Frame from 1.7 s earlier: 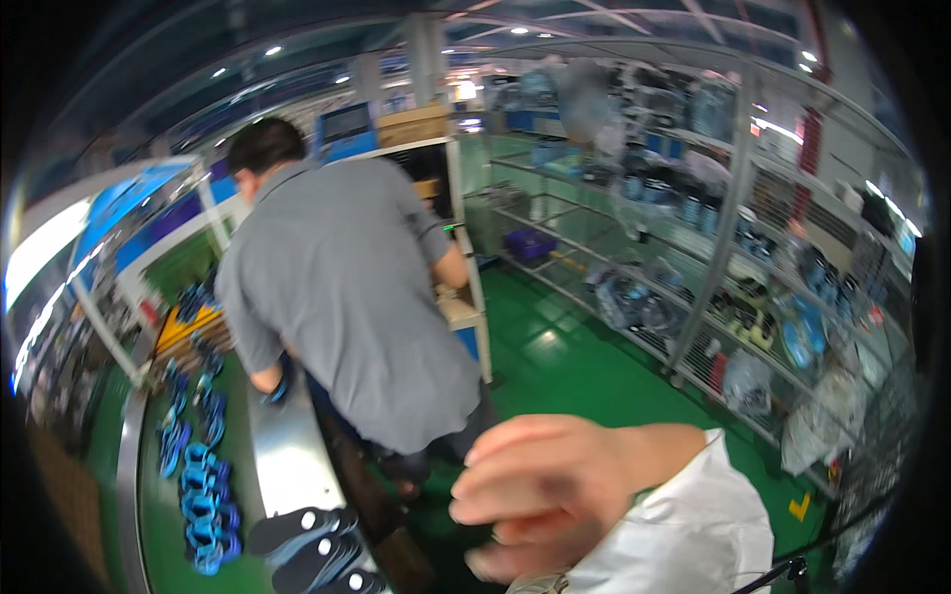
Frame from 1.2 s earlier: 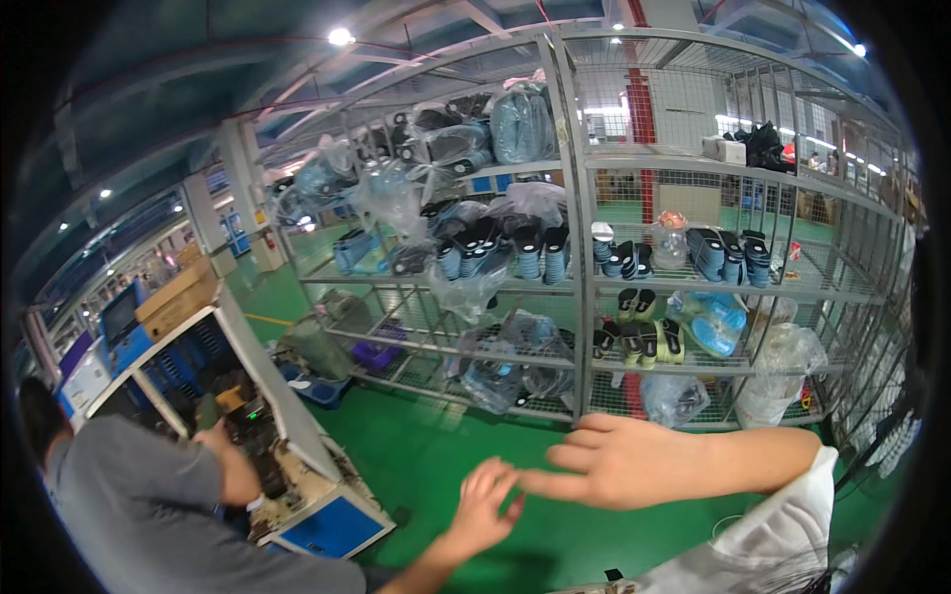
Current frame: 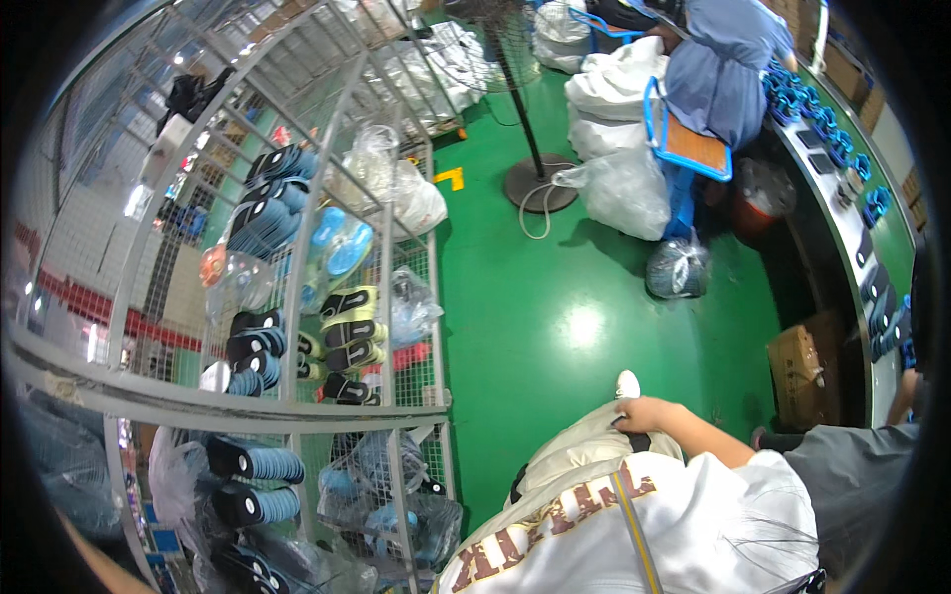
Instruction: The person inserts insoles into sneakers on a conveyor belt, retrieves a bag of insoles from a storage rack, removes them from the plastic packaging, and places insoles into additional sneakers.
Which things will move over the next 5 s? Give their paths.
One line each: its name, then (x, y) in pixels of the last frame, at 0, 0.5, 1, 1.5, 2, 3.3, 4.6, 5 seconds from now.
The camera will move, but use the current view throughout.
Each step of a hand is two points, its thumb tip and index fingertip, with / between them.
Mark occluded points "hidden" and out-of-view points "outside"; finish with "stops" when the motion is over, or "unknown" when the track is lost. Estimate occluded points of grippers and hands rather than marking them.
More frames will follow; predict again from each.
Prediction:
clear plastic insole bag: hidden hidden (590, 271) (578, 332) (552, 401) (625, 280) (613, 300) (624, 309)
knotted clear bag of dark insoles: (678, 269) (678, 269) (678, 269) (689, 269) (511, 294) (417, 317) stops
stack of black and blue insoles: hidden hidden (575, 331) (571, 327) (544, 407) (622, 267) (601, 304) (610, 305)
stack of black and blue insoles: hidden hidden hidden (585, 346) (560, 386) (619, 285) (617, 293) (627, 294)
right hand: (620, 426)/(620, 413) (680, 366)/(681, 367) (699, 284)/(695, 275) (709, 257)/(708, 256) (525, 281)/(527, 278) (642, 289)/(638, 285) (635, 316)/(632, 314) (658, 316)/(651, 313)

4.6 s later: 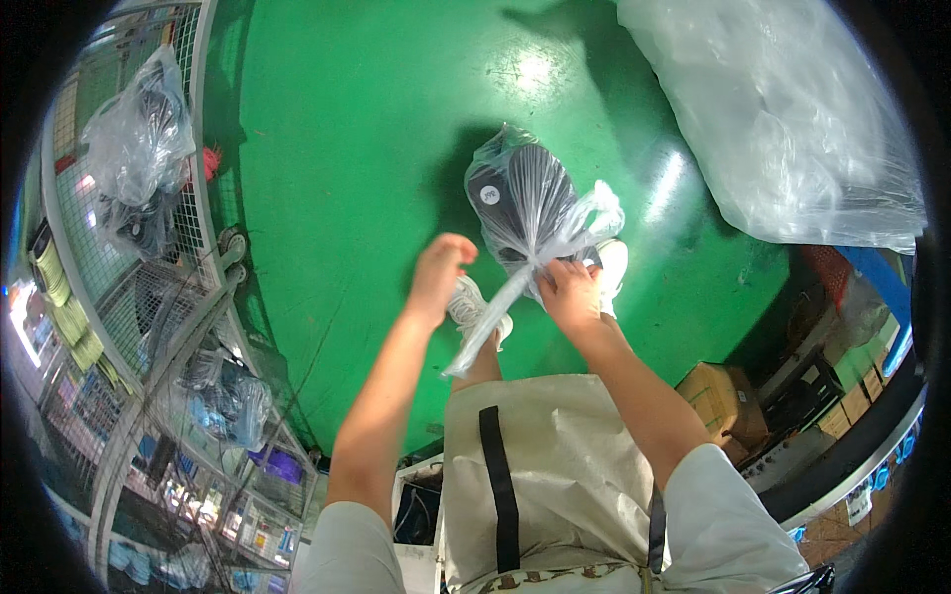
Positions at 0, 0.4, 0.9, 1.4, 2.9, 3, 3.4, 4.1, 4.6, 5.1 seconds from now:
clear plastic insole bag: (529, 215) (542, 228) (531, 236) (533, 231) (544, 230) (537, 237) (536, 276) (545, 269) (570, 210) (568, 205)
stack of black and blue insoles: (502, 208) (518, 220) (509, 233) (508, 226) (504, 187) (499, 194) (503, 229) (503, 239) (540, 160) (538, 163)
stack of black and blue insoles: (547, 205) (562, 223) (550, 220) (548, 222) (549, 188) (546, 195) (548, 226) (555, 230) (601, 165) (630, 173)
left hand: (471, 260)/(478, 253) (544, 311)/(543, 292) (518, 309)/(525, 294) (512, 280)/(525, 272) (462, 335)/(504, 284) (496, 349)/(524, 300) (550, 318)/(550, 302) (516, 258)/(504, 245) (537, 185)/(499, 170) (515, 169)/(521, 177)
right hand: (547, 284)/(546, 270) (582, 322)/(576, 306) (551, 289)/(541, 275) (559, 270)/(550, 259) (511, 333)/(535, 298) (514, 336)/(530, 303) (521, 404)/(514, 398) (553, 264)/(566, 246) (602, 189)/(584, 190) (637, 177)/(598, 185)

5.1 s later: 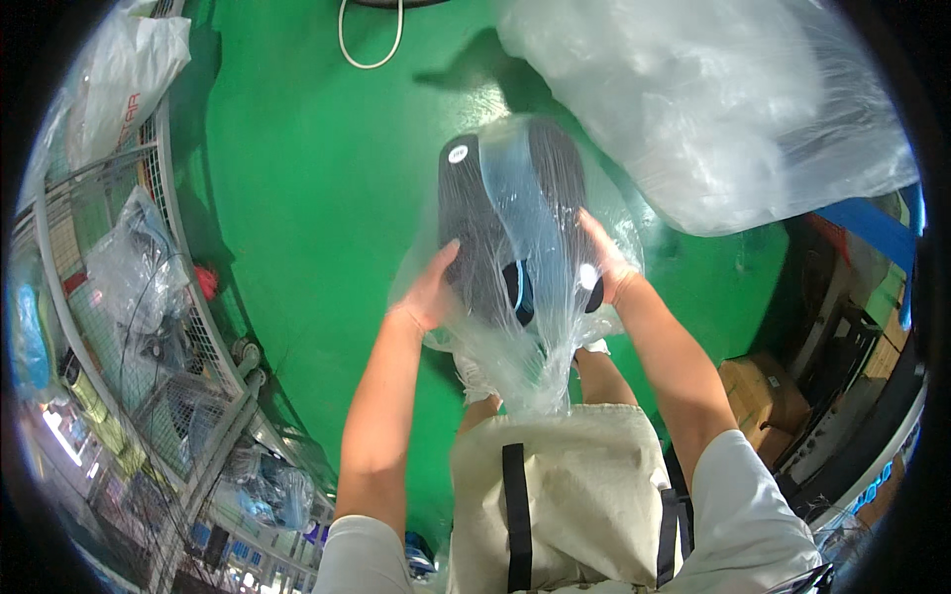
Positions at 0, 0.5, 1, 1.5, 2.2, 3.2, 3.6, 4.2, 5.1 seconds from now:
clear plastic insole bag: (520, 260) (561, 275) outside hidden hidden hidden hidden hidden hidden
stack of black and blue insoles: (475, 230) (530, 374) outside hidden hidden (869, 494) (855, 490) (854, 490) hidden
stack of black and blue insoles: (557, 215) (633, 381) hidden hidden hidden hidden hidden (861, 447) (867, 504)
left hand: (452, 245)/(468, 246) (517, 437)/(474, 320) outside unknown
right hand: (577, 211)/(545, 231) (632, 368)/(587, 355) outside unknown

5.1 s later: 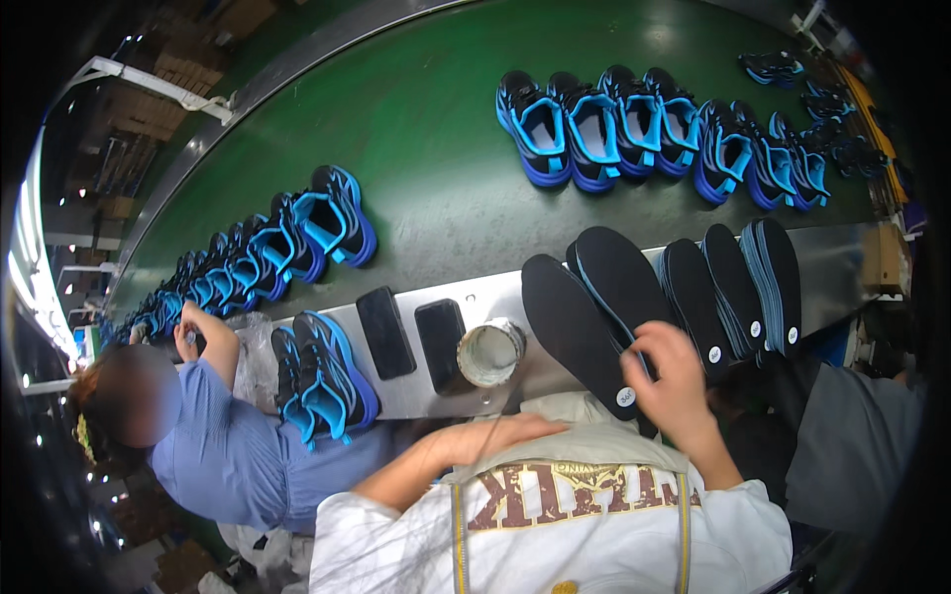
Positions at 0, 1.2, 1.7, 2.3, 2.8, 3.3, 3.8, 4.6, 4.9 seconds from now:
black and blue sneaker: (532, 129) (524, 153) (527, 156) (528, 158) (522, 149) (522, 146) (517, 140) (503, 167) (511, 146)
black insole with blue underside: (618, 297) (528, 135) (522, 142) (537, 158) (535, 155) (539, 157) (529, 132) (516, 170) (534, 145)
black insole with blue underside: hidden hidden hidden hidden hidden hidden (684, 262) (713, 266) (760, 204)
left hand: (539, 456)/(564, 427) (511, 110)/(506, 131) (514, 124)/(506, 130) (514, 123)/(510, 132) (522, 134)/(515, 121) (531, 169)/(526, 158) (545, 181)/(550, 176) (519, 205)/(515, 194) (595, 115)/(582, 76)
right hand: (632, 363)/(639, 342) (561, 178)/(565, 179) (554, 191)/(564, 181) (564, 198)/(565, 198) (548, 212)/(579, 213) (588, 248)/(585, 235) (648, 241)/(645, 206) (726, 328)/(744, 280) (766, 217)/(763, 222)

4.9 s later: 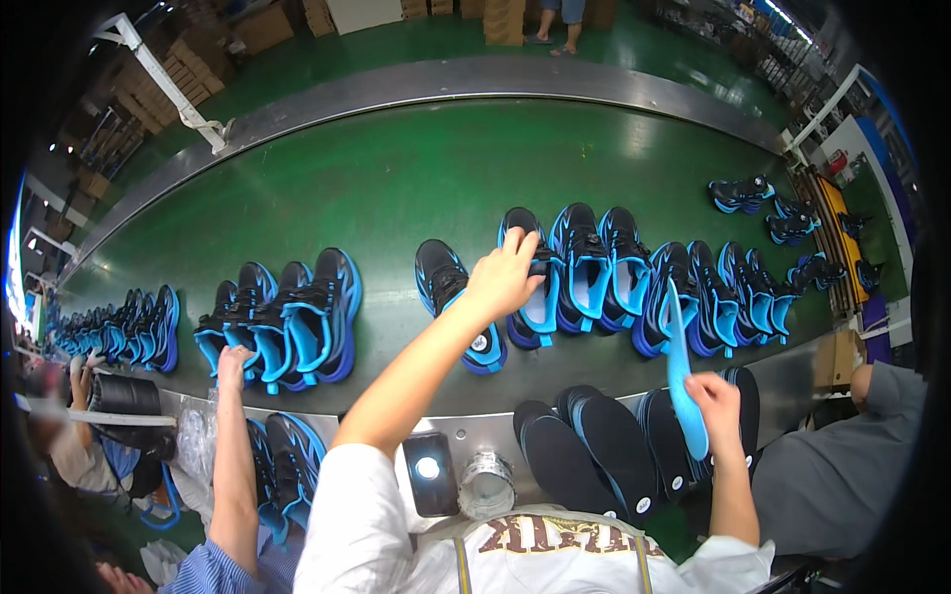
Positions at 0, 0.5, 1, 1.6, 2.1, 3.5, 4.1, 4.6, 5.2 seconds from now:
black and blue sneaker: (528, 279) (526, 308) (520, 312) (515, 315) (526, 320) (527, 325) (521, 324) (521, 341) (505, 311)
black insole with blue underside: (682, 374) (535, 316) (530, 322) (523, 324) hidden hidden (545, 345) (552, 372) (507, 310)
left hand: (538, 277)/(534, 236) (524, 261)/(505, 275) (520, 273)/(501, 279) (512, 287)/(499, 283) (533, 294)/(516, 283) (548, 317)/(538, 296) (519, 298)/(504, 292) (525, 363)/(522, 332) (481, 270)/(475, 250)
right hand: (687, 384)/(684, 386) (541, 340)/(543, 339) (544, 357)/(549, 354) (533, 349)/(535, 343) (520, 340)/(515, 321) (509, 344)/(505, 334) (544, 395)/(574, 386) (583, 425)/(570, 404) (586, 363)/(587, 329)

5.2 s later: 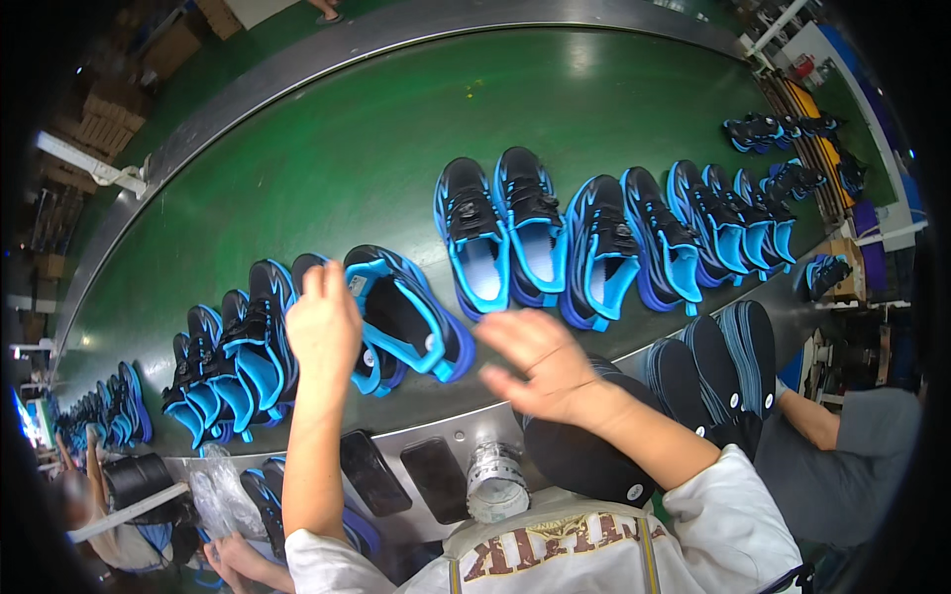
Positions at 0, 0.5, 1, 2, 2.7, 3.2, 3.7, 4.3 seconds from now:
black and blue sneaker: (471, 238) (498, 253) (535, 267) stops
black and blue sneaker: (530, 226) (559, 252) (586, 240) stops
black insole with blue underside: hidden (624, 422) (629, 417) (571, 291) (550, 277) (565, 276) (564, 272) hidden
left hand: (349, 285)/(334, 264) (556, 321)/(534, 316) (554, 245)/(525, 220) (527, 236)/(512, 240) (524, 237)/(508, 255) (543, 243)/(531, 256) (537, 246)/(525, 255) (564, 261)/(544, 242)
right hand: (492, 376)/(486, 332) (583, 315)/(589, 298) (601, 499)/(619, 472) (611, 320)/(614, 314) (580, 308)/(578, 303) (569, 302)/(570, 299) (568, 306)/(569, 297) (530, 289)/(518, 273)

